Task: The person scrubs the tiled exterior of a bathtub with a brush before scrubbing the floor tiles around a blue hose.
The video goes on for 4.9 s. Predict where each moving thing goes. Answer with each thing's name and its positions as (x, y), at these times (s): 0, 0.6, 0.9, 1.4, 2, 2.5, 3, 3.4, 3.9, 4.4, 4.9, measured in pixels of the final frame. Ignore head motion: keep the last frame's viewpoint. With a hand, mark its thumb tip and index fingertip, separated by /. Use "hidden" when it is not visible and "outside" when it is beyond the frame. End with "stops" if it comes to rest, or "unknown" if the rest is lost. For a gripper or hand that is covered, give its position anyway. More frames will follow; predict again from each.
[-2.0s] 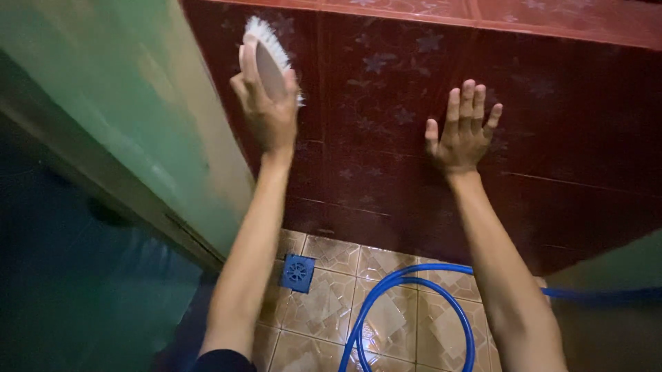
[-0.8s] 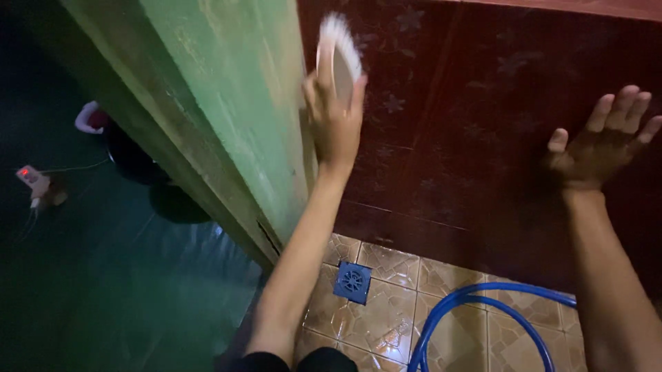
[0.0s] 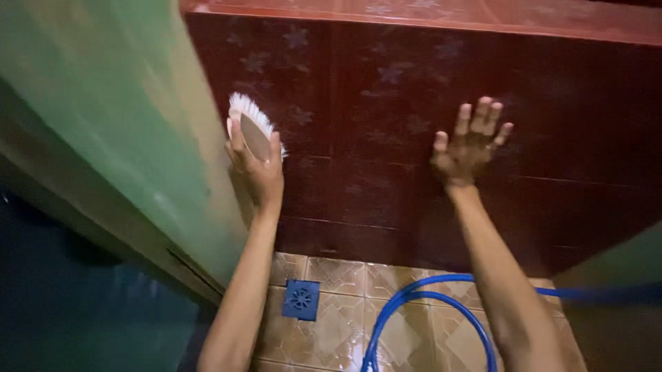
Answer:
pale pink scrub brush with white bristles: (254, 128) (367, 140) (330, 140) (382, 150) (444, 110) (446, 83) (454, 87) (351, 116) (274, 162) (392, 164) (367, 165)
left hand: (282, 134)/(243, 120) (384, 160)/(364, 143) (348, 158)/(319, 143) (394, 170)/(382, 159) (455, 128)/(449, 111) (454, 108)/(451, 86) (456, 108)/(468, 88) (370, 129)/(343, 115) (307, 170)/(282, 161) (388, 179)/(392, 171) (371, 185)/(365, 165)
right hand: (443, 131)/(468, 103) (442, 141)/(458, 115) (441, 146)/(457, 119) (435, 148)/(453, 123) (437, 161)/(451, 138) (437, 159)/(449, 136) (437, 161)/(450, 138) (437, 159)/(451, 135) (442, 158)/(462, 135) stops

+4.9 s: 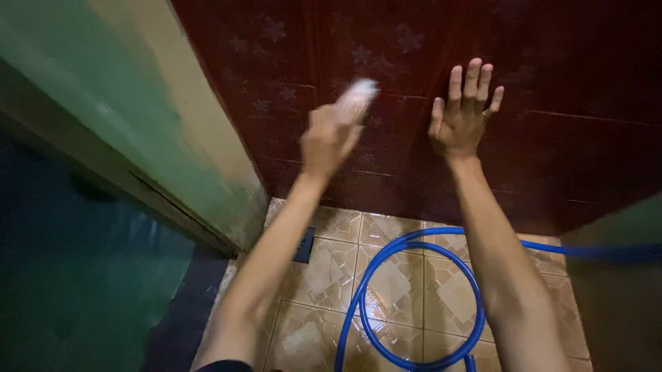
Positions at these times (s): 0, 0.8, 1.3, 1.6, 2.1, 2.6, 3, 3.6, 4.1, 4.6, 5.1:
pale pink scrub brush with white bristles: (355, 101) (279, 91) (308, 88) (413, 104) (412, 113) (404, 116) (411, 99) (409, 117) (379, 114) (263, 114) (257, 132)
left hand: (360, 125)/(351, 100) (309, 100)/(265, 85) (334, 106)/(300, 90) (415, 127)/(413, 106) (421, 142)/(410, 120) (416, 139)/(403, 120) (420, 129)/(409, 109) (416, 137)/(411, 117) (390, 139)/(376, 115) (282, 124)/(246, 112) (275, 132)/(233, 126)
right hand: (442, 97)/(460, 67) (403, 134)/(450, 97) (407, 137)/(462, 99) (406, 148)/(451, 104) (417, 155)/(462, 117) (433, 148)/(457, 120) (434, 151)/(461, 124) (432, 150)/(464, 123) (435, 148)/(468, 121) (409, 150)/(429, 117) (407, 149)/(430, 114)

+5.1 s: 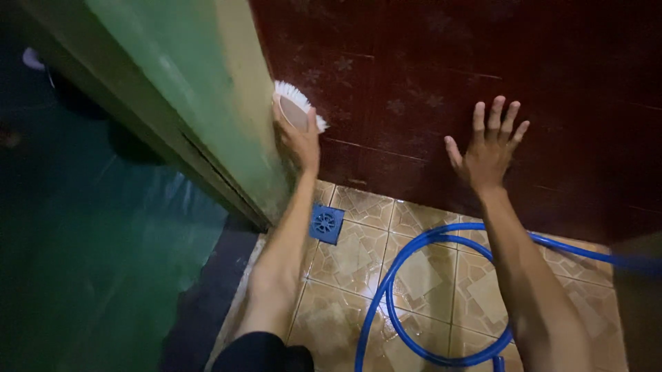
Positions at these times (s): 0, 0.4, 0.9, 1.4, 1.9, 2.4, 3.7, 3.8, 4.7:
pale pink scrub brush with white bristles: (297, 107) (333, 125) (417, 148) (447, 150) (440, 115) (324, 113) (381, 134) (413, 105) (405, 159)
left hand: (314, 110)/(275, 100) (349, 141)/(322, 125) (421, 169)/(412, 150) (445, 172)/(447, 153) (442, 144)/(438, 119) (347, 131)/(323, 111) (396, 154)/(381, 131) (423, 135)/(412, 108) (408, 177)/(402, 156)
right hand: (448, 140)/(481, 104) (456, 149)/(481, 116) (463, 165)/(495, 133) (474, 170)/(493, 132) (469, 168)/(496, 131) (460, 158)/(474, 123) (456, 156)/(486, 126) (458, 158)/(487, 127) (475, 178)/(491, 141)

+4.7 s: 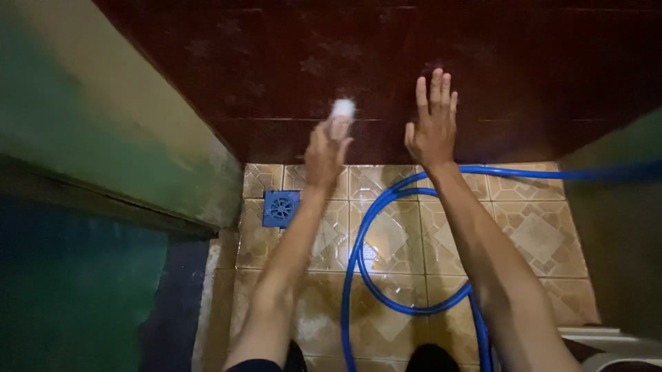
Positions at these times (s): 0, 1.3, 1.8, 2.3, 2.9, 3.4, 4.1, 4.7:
pale pink scrub brush with white bristles: (340, 119) (275, 140) (278, 131) (281, 133) (357, 149) (266, 152) (306, 170) (316, 171)
left hand: (349, 138)/(335, 117) (294, 143)/(252, 139) (287, 145)/(266, 130) (300, 143)/(276, 131) (364, 162)/(353, 145) (285, 155)/(247, 149) (319, 178)/(294, 155) (322, 183)/(309, 155)
right hand: (418, 123)/(423, 79) (409, 122)/(429, 78) (408, 125)/(426, 76) (403, 121)/(430, 77) (408, 128)/(429, 81) (406, 127)/(430, 82) (406, 128)/(432, 87) (395, 161)/(404, 125)

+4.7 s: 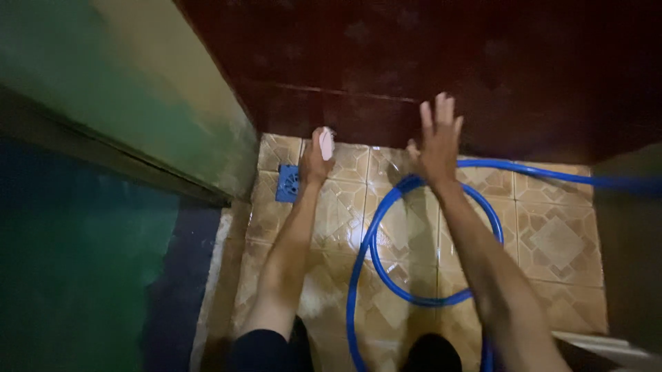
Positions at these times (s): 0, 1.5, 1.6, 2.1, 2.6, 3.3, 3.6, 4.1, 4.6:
pale pink scrub brush with white bristles: (326, 144) (343, 139) (358, 135) (424, 100) (477, 96) (516, 70) (618, 69) (610, 74) (540, 100)
left hand: (331, 157)/(321, 125) (356, 155)/(335, 128) (369, 149)/(347, 121) (422, 127)/(420, 103) (409, 108)/(409, 71) (429, 78)/(431, 42) (437, 72)/(440, 38) (434, 76)/(439, 42) (435, 90)/(445, 54)
right hand: (412, 140)/(428, 101) (382, 184)/(376, 150) (397, 176)/(386, 135) (413, 134)/(446, 94) (451, 110)/(489, 93) (480, 84)/(548, 77) (587, 69)/outside (577, 84)/(643, 78) (523, 108)/(581, 105)

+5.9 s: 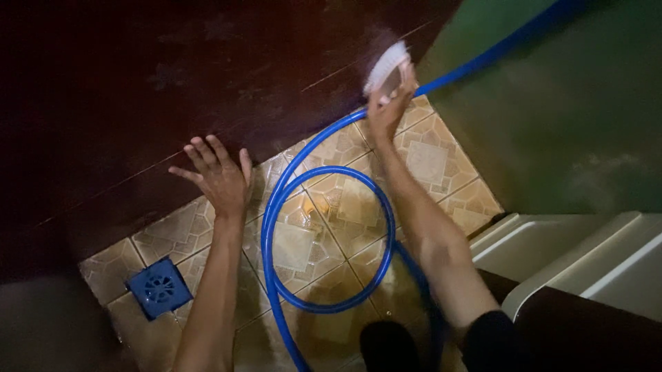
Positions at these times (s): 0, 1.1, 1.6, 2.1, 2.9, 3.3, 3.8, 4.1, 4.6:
pale pink scrub brush with white bristles: (388, 71) (303, 119) (306, 106) (267, 110) (294, 119) (362, 86) (270, 167) (294, 167) (335, 176)
coiled blue hose: (278, 196) (278, 196) (278, 196) (278, 196) (278, 196) (278, 196) (287, 201) (298, 200) (325, 222)
left hand: (247, 150)/(210, 142) (247, 153)/(216, 137) (246, 154)/(209, 141) (241, 158)/(208, 139) (247, 160)/(212, 144) (247, 160)/(206, 144) (288, 208)/(271, 191) (295, 211)/(288, 193) (318, 229)/(315, 219)
right hand: (377, 86)/(412, 67) (300, 136)/(317, 115) (294, 124)/(314, 102) (260, 132)/(273, 109) (282, 141)/(305, 120) (344, 100)/(381, 79) (276, 182)/(272, 157) (292, 186)/(300, 145) (333, 192)/(345, 155)

